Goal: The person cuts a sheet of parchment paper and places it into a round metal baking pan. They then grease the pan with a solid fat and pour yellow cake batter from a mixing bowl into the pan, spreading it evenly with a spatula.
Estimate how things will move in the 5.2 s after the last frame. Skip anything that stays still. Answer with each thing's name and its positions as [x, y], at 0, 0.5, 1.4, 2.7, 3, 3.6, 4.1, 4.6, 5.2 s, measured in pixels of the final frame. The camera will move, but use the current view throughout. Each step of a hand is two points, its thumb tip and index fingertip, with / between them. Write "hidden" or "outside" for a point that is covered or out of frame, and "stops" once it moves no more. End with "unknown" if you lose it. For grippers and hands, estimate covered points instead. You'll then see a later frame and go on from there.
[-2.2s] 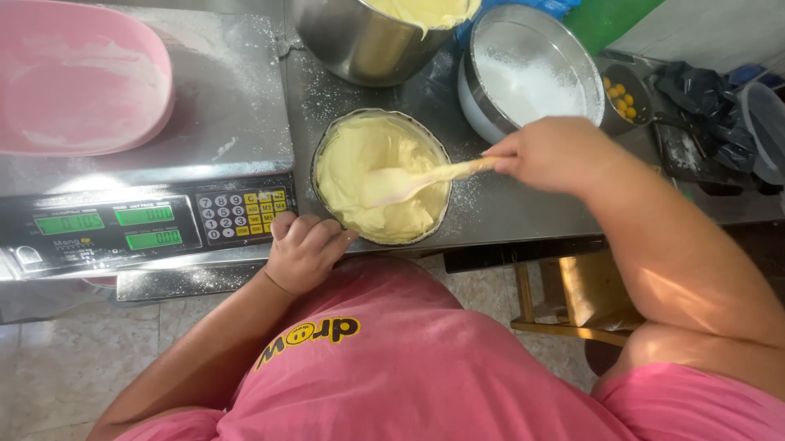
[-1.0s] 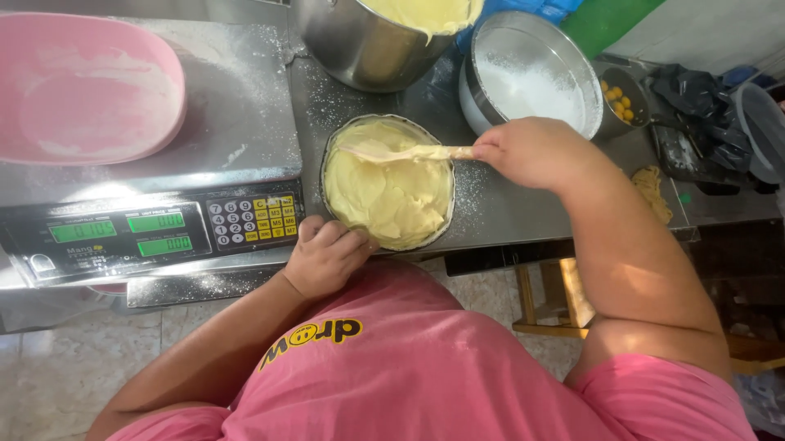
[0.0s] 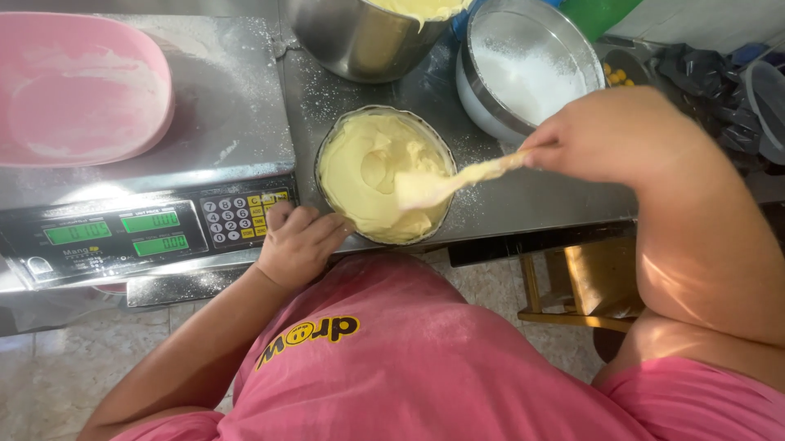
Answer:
spatula with wooden handle: [460, 179] [452, 189] [468, 140] [472, 162] [465, 185] [473, 178] [473, 172] stops
round metal baking pan with batter: [385, 175] [387, 173] [393, 175] [395, 175] [393, 174] [397, 177] [398, 178] [402, 178] [404, 178]
left hand: [335, 225]/[353, 224] [349, 226]/[354, 231] [342, 220]/[346, 224] [360, 220]/[357, 230] [375, 227]/[366, 234] [369, 223]/[363, 233] [398, 241]/[386, 255] [398, 254]/[383, 252] [387, 251]/[381, 248]
right hand: [523, 153]/[522, 164] [514, 162]/[506, 171] [548, 124]/[544, 131] [544, 138]/[555, 149] [523, 158]/[526, 166] [537, 147]/[537, 154] [532, 141]/[535, 148] [523, 138]/[533, 144] [522, 127]/[547, 142]

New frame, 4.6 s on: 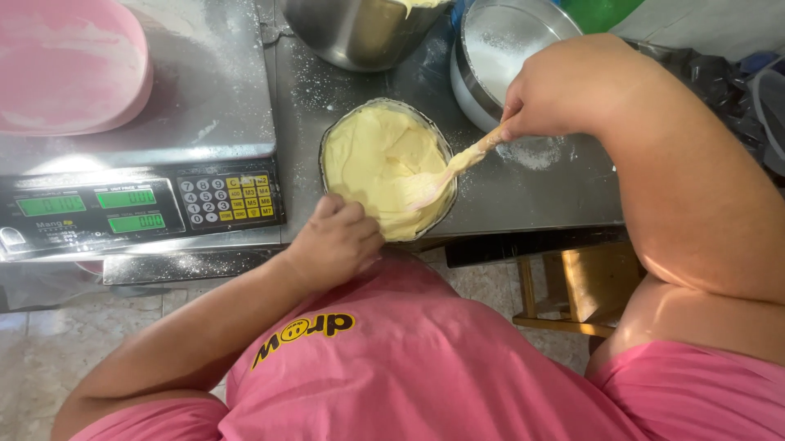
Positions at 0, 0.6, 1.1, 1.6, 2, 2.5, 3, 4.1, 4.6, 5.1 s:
spatula with wooden handle: [455, 165] [455, 161] [455, 162] [462, 165] [470, 168] [475, 116] [422, 131] outside outside outside
left hand: [380, 246]/[365, 244] [369, 242]/[363, 239] [353, 231]/[347, 231] [346, 210]/[336, 217] [365, 215]/[346, 225] [355, 217]/[344, 214] [360, 222]/[352, 226] [378, 246]/[368, 237] [302, 281]/[301, 263] [254, 287]/[226, 290]
right hand: [507, 131]/[518, 139] [505, 119]/[531, 136] [509, 121]/[520, 131] [516, 129]/[526, 133] [531, 134]/[536, 135] [534, 67]/[536, 68] [484, 102]/[484, 98] outside/[536, 22] outside [549, 283]/[520, 252]

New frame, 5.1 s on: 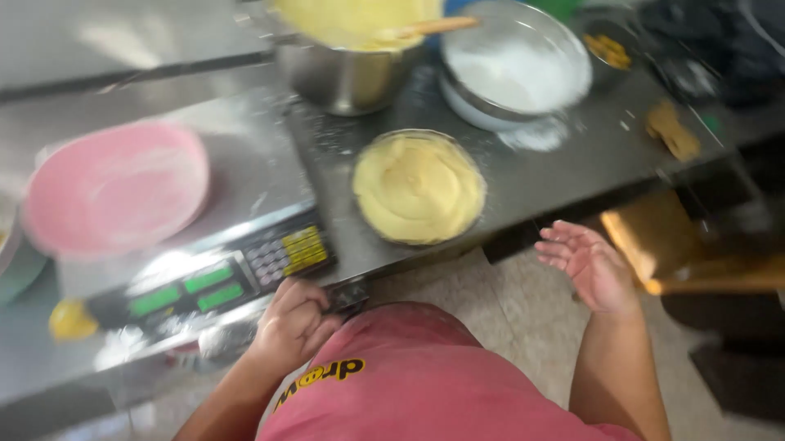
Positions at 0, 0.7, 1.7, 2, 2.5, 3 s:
tan cleaning cloth: [672, 129] [672, 129] [700, 116] outside [668, 373] [618, 353]
left hand: [335, 320]/[312, 329] [538, 293]/[553, 275] [703, 109]/[685, 108] outside [678, 322]/[663, 319] [638, 383]/[646, 333]
right hand: [597, 246]/[559, 226] outside outside/[776, 417] outside outside/[679, 337] [647, 311]/[605, 302]

